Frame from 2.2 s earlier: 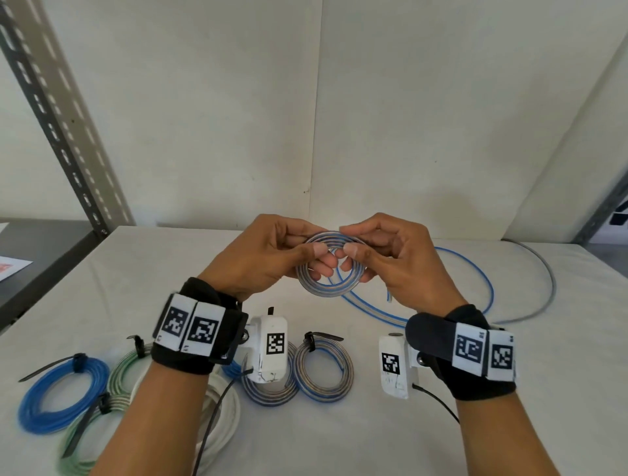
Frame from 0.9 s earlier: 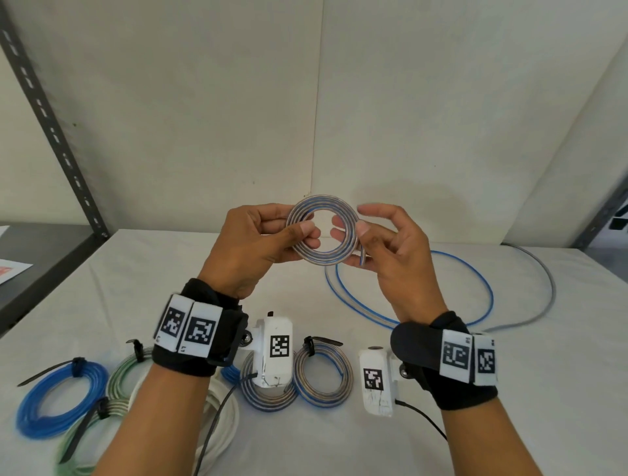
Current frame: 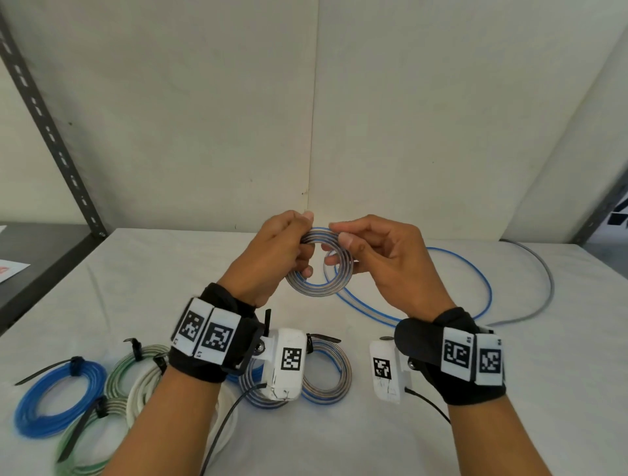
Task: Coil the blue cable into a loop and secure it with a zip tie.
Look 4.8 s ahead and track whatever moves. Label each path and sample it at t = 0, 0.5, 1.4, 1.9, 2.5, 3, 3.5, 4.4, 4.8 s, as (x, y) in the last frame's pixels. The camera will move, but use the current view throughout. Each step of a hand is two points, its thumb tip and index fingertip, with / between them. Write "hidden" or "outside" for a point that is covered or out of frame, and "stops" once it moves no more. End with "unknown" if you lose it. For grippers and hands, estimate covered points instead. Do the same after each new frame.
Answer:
blue-grey coiled cable: (320, 262) (310, 238) (313, 256) (397, 318) (566, 459) (530, 430) (507, 404) (399, 335) (373, 312)
black zip tie: hidden hidden hidden outside outside outside outside (443, 279) (382, 270)
left hand: (312, 214)/(308, 234) (282, 193)/(281, 216) (290, 198)/(308, 226) (407, 276)/(395, 301) (599, 418)/(573, 439) (547, 388)/(538, 415) (520, 357)/(510, 386) (398, 291)/(405, 306) (374, 266)/(387, 280)
right hand: (345, 238)/(336, 231) (329, 232)/(341, 227) (335, 244)/(336, 232) (415, 305)/(421, 294) outside outside outside (408, 318)/(422, 320) (376, 291)/(383, 295)

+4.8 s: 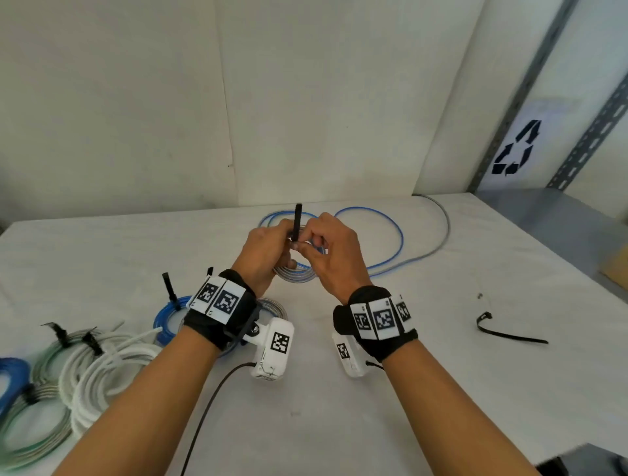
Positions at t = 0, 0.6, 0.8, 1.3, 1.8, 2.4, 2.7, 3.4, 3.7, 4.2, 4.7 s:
blue-grey coiled cable: (296, 263) (276, 236) (275, 234) (275, 228) (277, 231) (278, 236) (283, 239) (280, 245) (263, 239) (254, 234) (241, 241)
black zip tie: (297, 224) (292, 200) (288, 202) (277, 212) (284, 214) (283, 220) (286, 221) (272, 217) (254, 203) (238, 193) (240, 197)
left hand: (293, 223)/(305, 233) (267, 200)/(284, 202) (265, 198)/(284, 203) (267, 192)/(285, 186) (274, 199)/(291, 198) (280, 208)/(295, 214) (280, 206)/(296, 216) (278, 201)/(267, 228) (259, 187)/(237, 208) (244, 173)/(229, 199) (238, 179)/(244, 210)
right hand: (297, 245)/(302, 246) (295, 195)/(287, 193) (301, 190)/(284, 195) (286, 206)/(282, 217) (292, 205)/(286, 211) (289, 201)/(290, 197) (294, 196)/(292, 193) (295, 187)/(296, 179) (269, 191)/(264, 202) (255, 196)/(253, 196) (254, 206)/(253, 205)

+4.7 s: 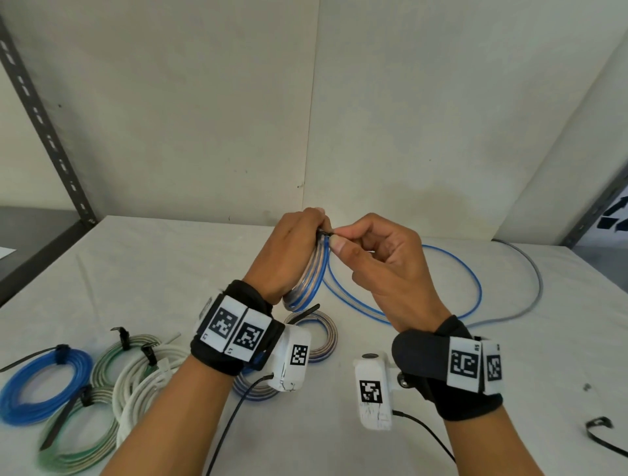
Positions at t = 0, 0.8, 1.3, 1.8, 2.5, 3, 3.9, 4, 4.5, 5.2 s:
blue-grey coiled cable: (309, 273) (351, 245) (351, 243) (298, 335) (284, 393) (287, 398) stops
black zip tie: (325, 233) (363, 216) (359, 217) (289, 318) (288, 372) hidden hidden hidden hidden (296, 370)
blue-grey cable: (481, 290) (481, 290) (481, 290) (481, 290) (481, 290) (449, 316) (498, 221) (493, 205) (447, 160) (357, 207)
left hand: (321, 211)/(322, 244) (329, 233)/(338, 223) (321, 228)/(319, 222) (289, 330)/(300, 315) (258, 385)/(263, 364) (351, 283)/(352, 279) (488, 215)/(471, 227) (488, 177)/(468, 198) (374, 144)/(379, 177) (327, 178)/(341, 186)
right hand: (336, 243)/(337, 243) (391, 214)/(377, 212) (367, 238)/(362, 241) (333, 308)/(329, 298) (300, 387)/(306, 389) (387, 323)/(390, 312) (547, 254)/(547, 260) (543, 278)/(541, 287) (523, 254)/(523, 233) (377, 211)/(358, 202)

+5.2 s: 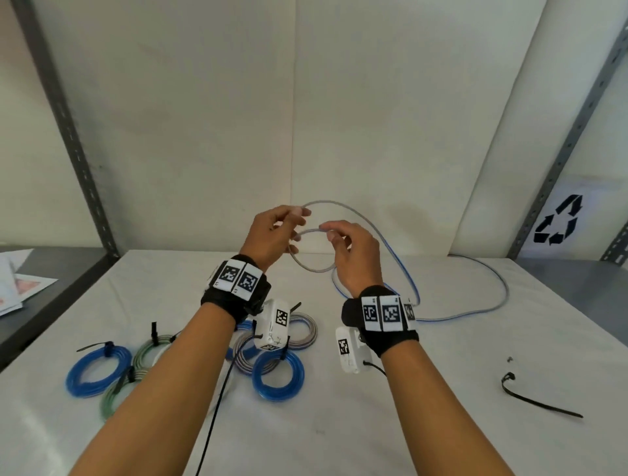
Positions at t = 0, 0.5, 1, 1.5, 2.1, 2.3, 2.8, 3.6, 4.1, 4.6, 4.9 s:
blue-grey cable: (324, 231) (304, 262) (303, 250) (299, 238) (298, 258) (297, 245) (303, 266) (295, 258) (278, 244) (291, 241) (295, 270)
left hand: (299, 211)/(309, 217) (300, 252)/(302, 250) (293, 236)/(295, 235) (287, 223)/(289, 223) (295, 225)/(287, 243) (286, 213)/(281, 231) (302, 233)/(289, 253) (297, 234)/(276, 259) (265, 217)/(258, 235) (272, 223)/(275, 237) (288, 242)/(294, 263)
right hand: (333, 232)/(320, 226) (313, 240)/(316, 231) (330, 225)/(324, 229) (317, 234)/(319, 227) (314, 242)/(307, 235) (322, 232)/(321, 233) (316, 245)/(312, 244) (343, 222)/(340, 219) (302, 252)/(301, 249) (307, 245)/(309, 239) (308, 259)/(307, 254)

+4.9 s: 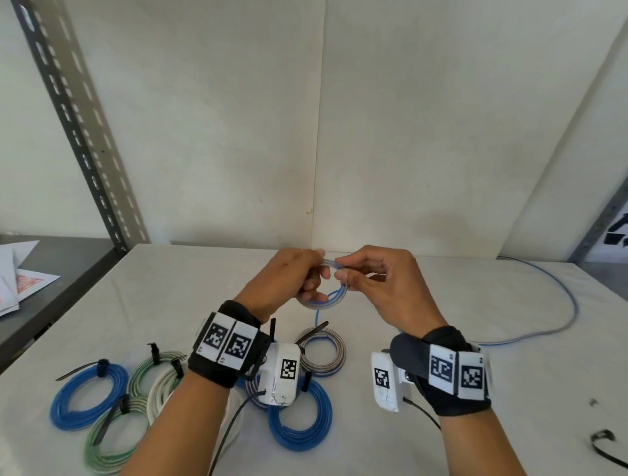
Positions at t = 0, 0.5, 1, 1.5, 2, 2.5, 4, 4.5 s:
blue-grey cable: (323, 284) (315, 257) (324, 289) (331, 277) (323, 262) (324, 303) (334, 255) (336, 269)
left hand: (314, 248)/(322, 276) (294, 227)/(295, 251) (331, 277)/(330, 276) (324, 262)/(325, 261) (313, 243)/(317, 245) (324, 292)/(324, 290) (320, 257)/(322, 241) (328, 271)/(327, 249)
right hand: (340, 271)/(339, 265) (338, 252)/(337, 243) (337, 277)/(336, 270) (346, 265)/(347, 258) (336, 258)/(344, 248) (331, 291)/(330, 282) (358, 250)/(359, 240) (352, 257)/(354, 252)

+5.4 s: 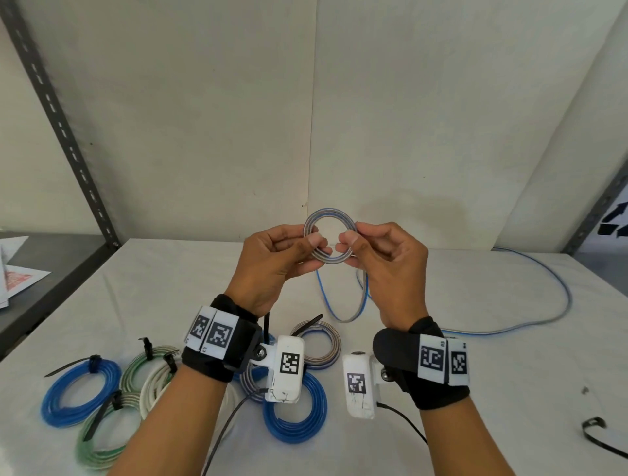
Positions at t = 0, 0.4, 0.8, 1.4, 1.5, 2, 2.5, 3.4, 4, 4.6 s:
blue-grey cable: (330, 236) (331, 288) (314, 255) (320, 267) (325, 279) (320, 257) (313, 242) (331, 268) (327, 237) (328, 227)
left hand: (314, 239)/(318, 233) (328, 237)/(323, 281) (293, 218)/(298, 247) (301, 221)/(318, 264) (320, 243)/(319, 279) (303, 223)/(303, 249) (289, 216)/(292, 239) (321, 256)/(324, 255) (310, 228)/(315, 226) (319, 236)/(314, 218)
right hand: (351, 236)/(355, 231) (333, 270)/(329, 267) (341, 245)/(338, 240) (339, 252)/(332, 239) (338, 264)/(328, 255) (347, 244)/(349, 240) (330, 240)/(335, 227) (351, 249)/(338, 238) (358, 236)/(356, 226) (365, 231)/(358, 217)

